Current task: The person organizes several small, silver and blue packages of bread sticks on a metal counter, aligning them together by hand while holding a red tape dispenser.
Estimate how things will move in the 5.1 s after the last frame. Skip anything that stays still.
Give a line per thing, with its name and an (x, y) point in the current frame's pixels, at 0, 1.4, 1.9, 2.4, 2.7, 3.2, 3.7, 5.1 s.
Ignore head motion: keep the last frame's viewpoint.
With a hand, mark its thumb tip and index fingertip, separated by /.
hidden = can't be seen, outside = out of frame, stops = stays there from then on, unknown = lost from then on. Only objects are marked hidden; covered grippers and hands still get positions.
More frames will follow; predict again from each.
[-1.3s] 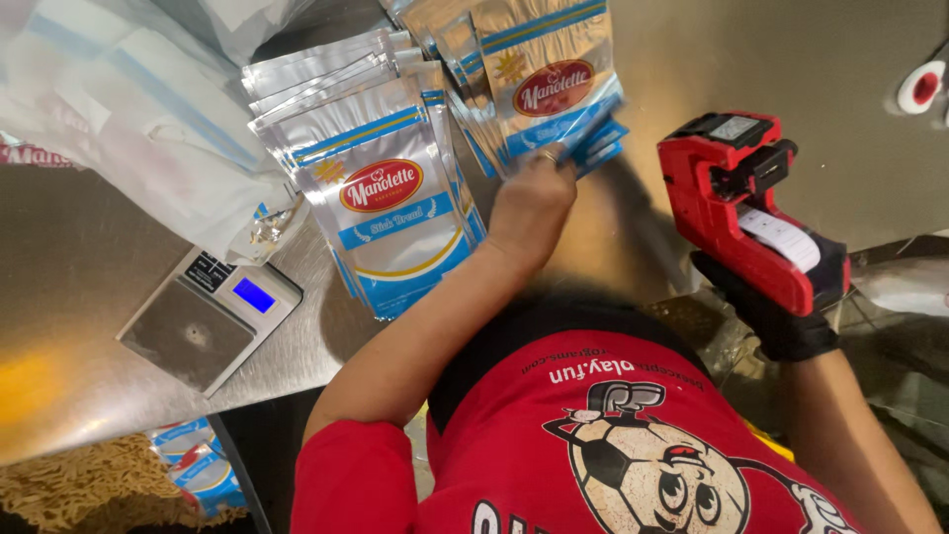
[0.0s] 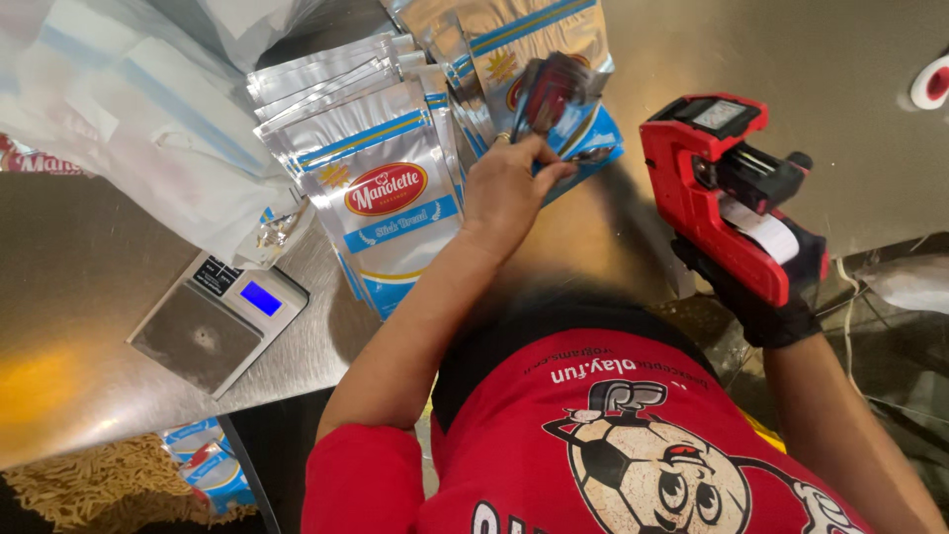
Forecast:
red label gun: (730, 193) (667, 195) (736, 209) (666, 201) (734, 201) (687, 188) (747, 214) (691, 192)
left hand: (566, 166)/(550, 159) (549, 166)/(572, 116) (563, 162)/(555, 159) (552, 165)/(571, 119) (573, 177)/(562, 157) (557, 156)/(547, 140) (571, 175)/(565, 156) (553, 161)/(548, 144)
right hand: (725, 212)/(718, 192) (664, 251)/(673, 206) (689, 258)/(702, 231) (660, 248)/(666, 212) (691, 258)/(701, 226) (662, 242)/(671, 201) (700, 268)/(716, 232) (662, 251)/(671, 208)

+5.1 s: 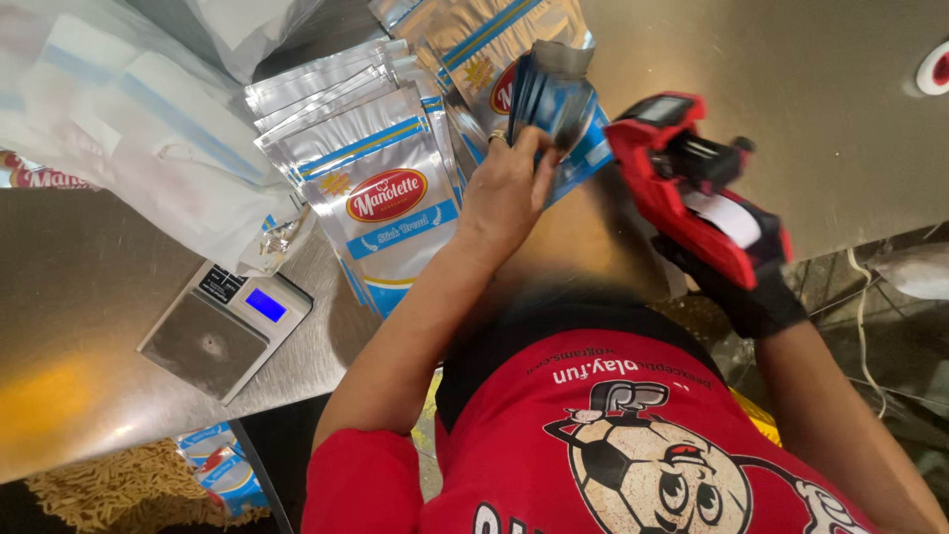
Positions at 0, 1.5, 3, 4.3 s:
red label gun: (694, 185) (680, 212) (708, 204) (647, 176)
left hand: (550, 159)/(545, 143) (551, 170)/(567, 140) (561, 176)/(552, 143) (539, 144)/(529, 127)
right hand: (667, 247)/(674, 202) (672, 270)/(680, 218) (696, 264)/(696, 224) (653, 238)/(661, 187)

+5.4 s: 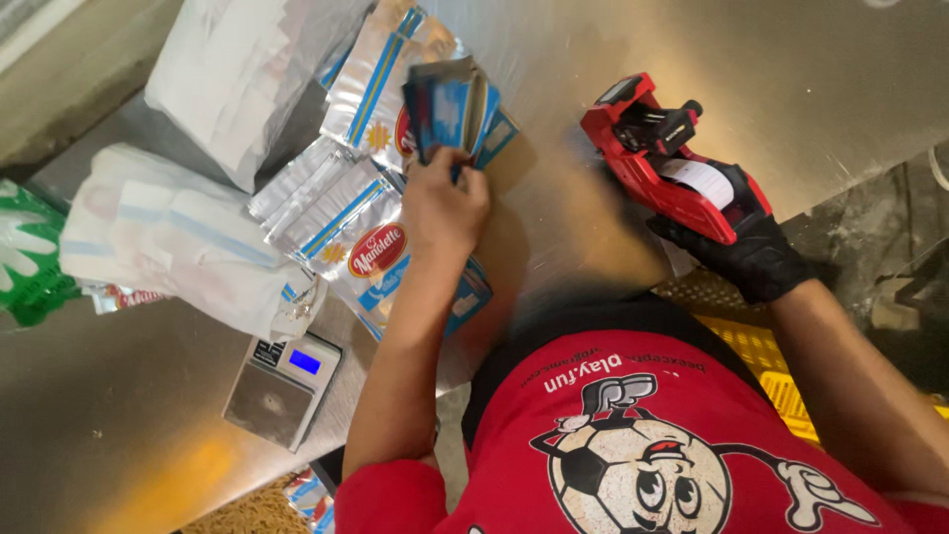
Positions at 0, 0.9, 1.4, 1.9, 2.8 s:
red label gun: (670, 160) (607, 162) (664, 172) (687, 155) (667, 79)
stack of silver and blue bread stick pouches: (415, 101) (427, 122) (434, 113) (425, 88) (513, 178)
left hand: (468, 169)/(463, 159) (482, 179)/(480, 149) (510, 153)/(504, 159) (474, 143)/(467, 134) (579, 308)/(574, 288)
right hand: (652, 230)/(654, 190) (621, 225)/(616, 175) (661, 240)/(655, 187) (689, 218)/(700, 164) (685, 161)/(700, 126)

